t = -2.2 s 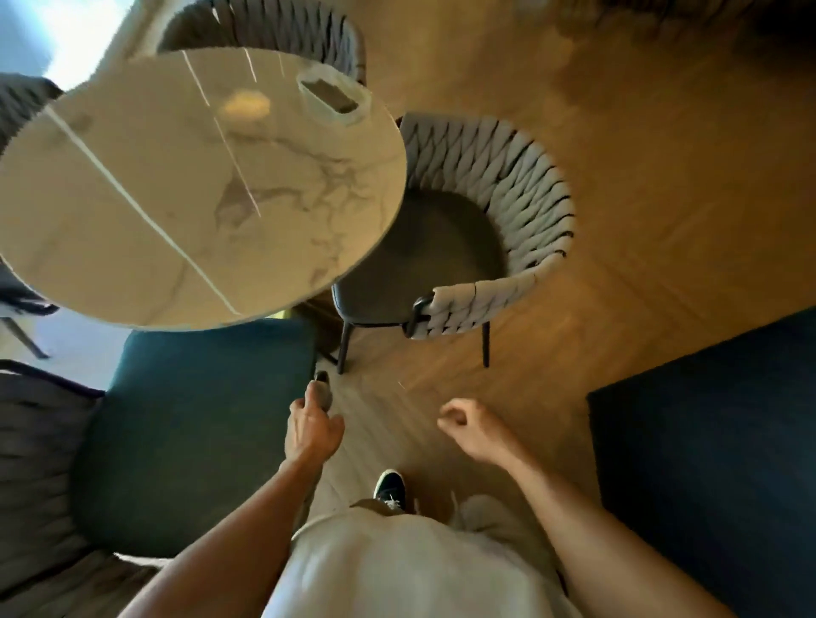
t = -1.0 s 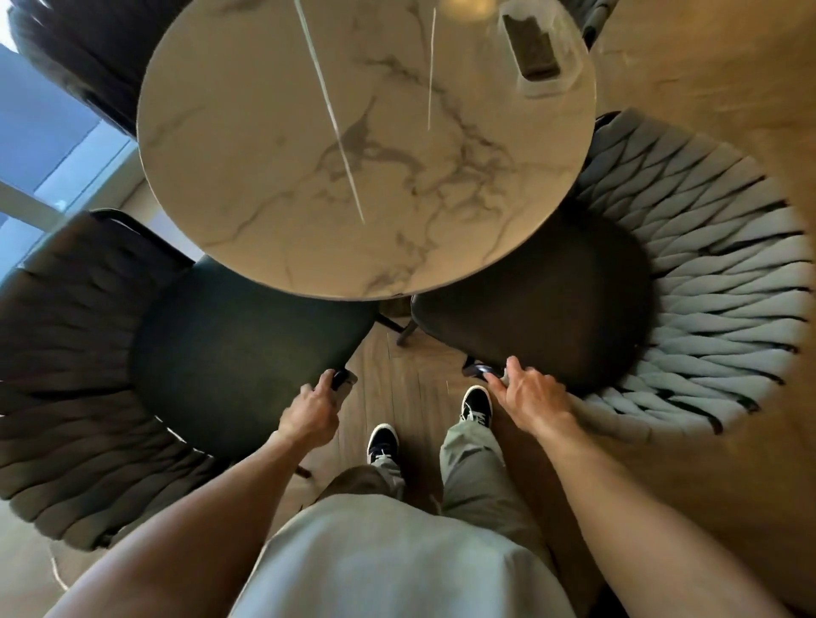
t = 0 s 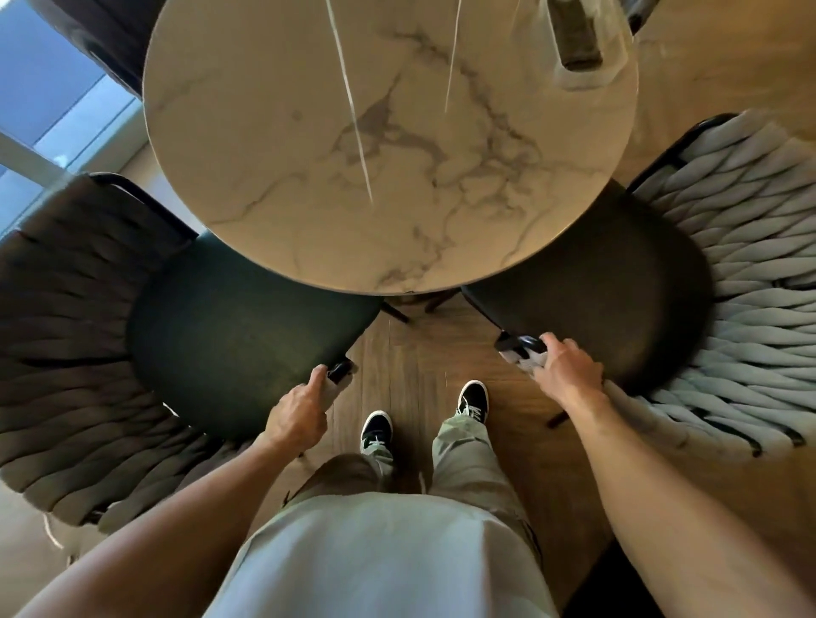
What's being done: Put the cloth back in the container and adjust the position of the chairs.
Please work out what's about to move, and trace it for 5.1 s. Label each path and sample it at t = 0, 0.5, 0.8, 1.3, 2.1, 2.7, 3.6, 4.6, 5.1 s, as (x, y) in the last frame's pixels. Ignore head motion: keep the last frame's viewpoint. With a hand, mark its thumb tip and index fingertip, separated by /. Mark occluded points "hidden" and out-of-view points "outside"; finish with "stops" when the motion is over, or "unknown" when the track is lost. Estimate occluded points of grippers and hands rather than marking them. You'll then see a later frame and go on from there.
woven chair with dark green seat: (179, 350) (177, 354) (176, 354) (177, 349) (180, 347) (185, 344) (264, 309) stops
woven chair with dark brown seat: (657, 291) (647, 296) (635, 298) (633, 302) (634, 313) (643, 320) (636, 320) stops
left hand: (324, 416)/(320, 364) (316, 423)/(320, 371) (317, 421)/(318, 370) (319, 424)/(316, 375) (328, 413)/(316, 375) (334, 423)/(325, 385) (496, 550)/(500, 533) outside outside
right hand: (534, 364)/(541, 340) (541, 374)/(536, 348) (527, 385)/(523, 360) (512, 388)/(515, 365) (507, 383)/(514, 365) (508, 405)/(522, 376) outside/(627, 602) outside outside

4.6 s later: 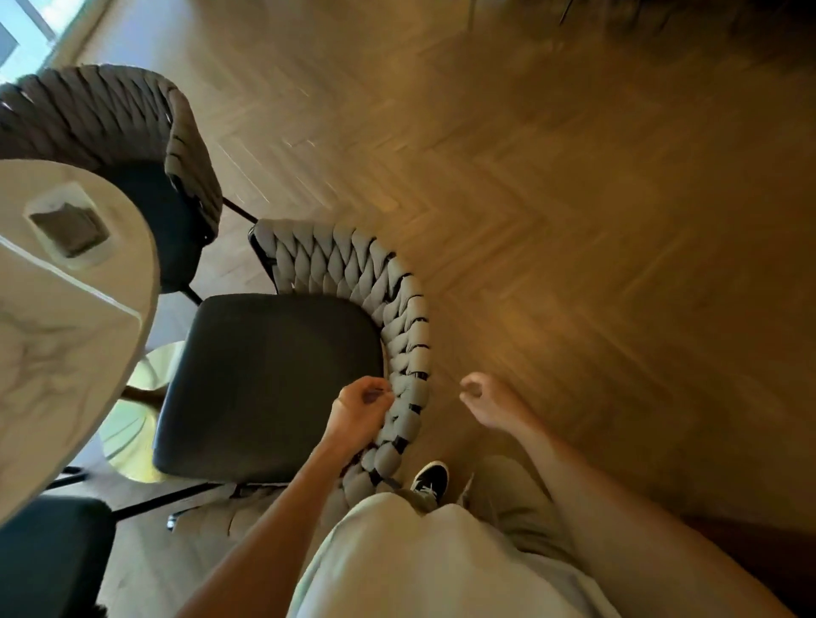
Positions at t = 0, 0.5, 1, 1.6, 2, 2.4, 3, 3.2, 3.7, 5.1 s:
woven chair with dark brown seat: (300, 376) (300, 376) (300, 376) (290, 370) (306, 372) (305, 349) (295, 334) (297, 333) (299, 335) (234, 284)
woven chair with teal seat: (127, 166) (127, 166) (127, 166) (127, 166) (127, 166) (80, 114) (78, 131) (88, 137) (123, 140) (130, 154)
left hand: (391, 394)/(393, 386) (397, 305)/(394, 297) (390, 230)/(376, 233) (292, 215)/(280, 244) (281, 222)/(270, 246) (253, 231)/(258, 248) (279, 224)/(274, 251) (277, 226)/(270, 247) (272, 225)/(265, 249) (260, 142)/(246, 162)
right hand: (461, 393)/(460, 386) (455, 290)/(451, 285) (428, 184)/(424, 188) (305, 132)/(302, 140) (228, 148)/(224, 156) (181, 170)/(164, 179) (174, 154)/(166, 156) (180, 157)/(173, 153) (202, 164)/(197, 158) (237, 112)/(226, 119)

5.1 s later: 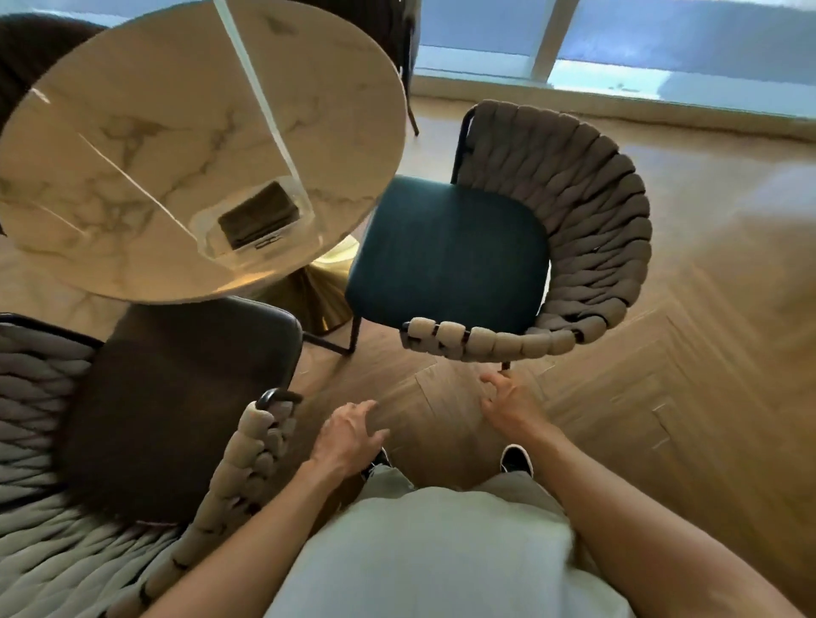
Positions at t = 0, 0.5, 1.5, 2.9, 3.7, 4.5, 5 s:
woven chair with dark grey seat: (383, 25) (383, 25) (383, 25) (383, 25) outside outside outside
left hand: (389, 429)/(376, 399) (625, 426)/(616, 408) (755, 214)/(741, 213) (534, 91)/(517, 103) (479, 109)/(465, 127) (478, 105)/(470, 109) (474, 104)/(459, 117)
right hand: (482, 391)/(481, 370) (704, 427)/(692, 418) outside (542, 12)/(531, 21) (418, 16)/(397, 23) (416, 18)/(395, 33) (417, 28)/(396, 42)

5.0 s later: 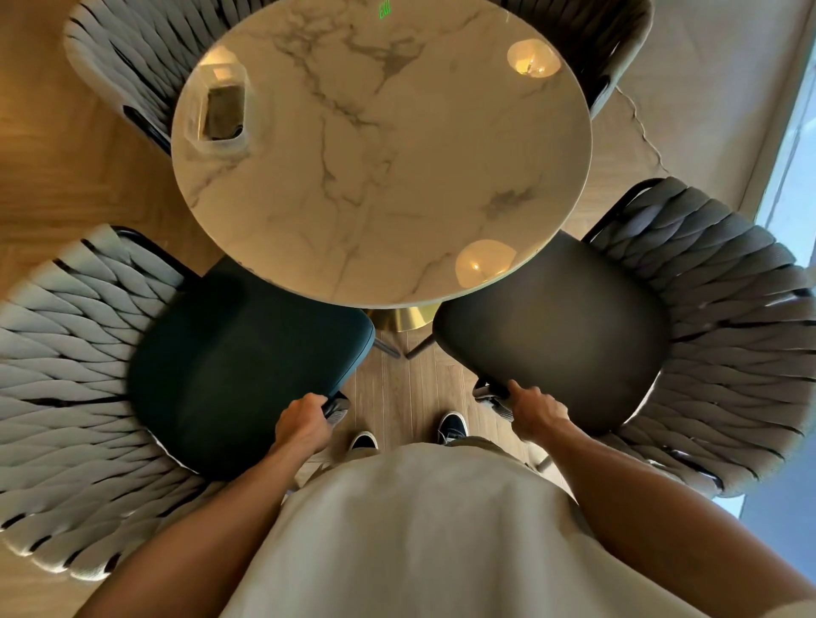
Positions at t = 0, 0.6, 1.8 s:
woven chair with teal seat: (191, 389) (190, 386) (155, 396)
woven chair with dark grey seat: (618, 334) (615, 334) (563, 395)
left hand: (323, 423)/(326, 401) (324, 424)/(327, 397) (274, 479)/(279, 456)
right hand: (520, 423)/(509, 384) (511, 421)/(500, 384) (379, 490)/(386, 463)

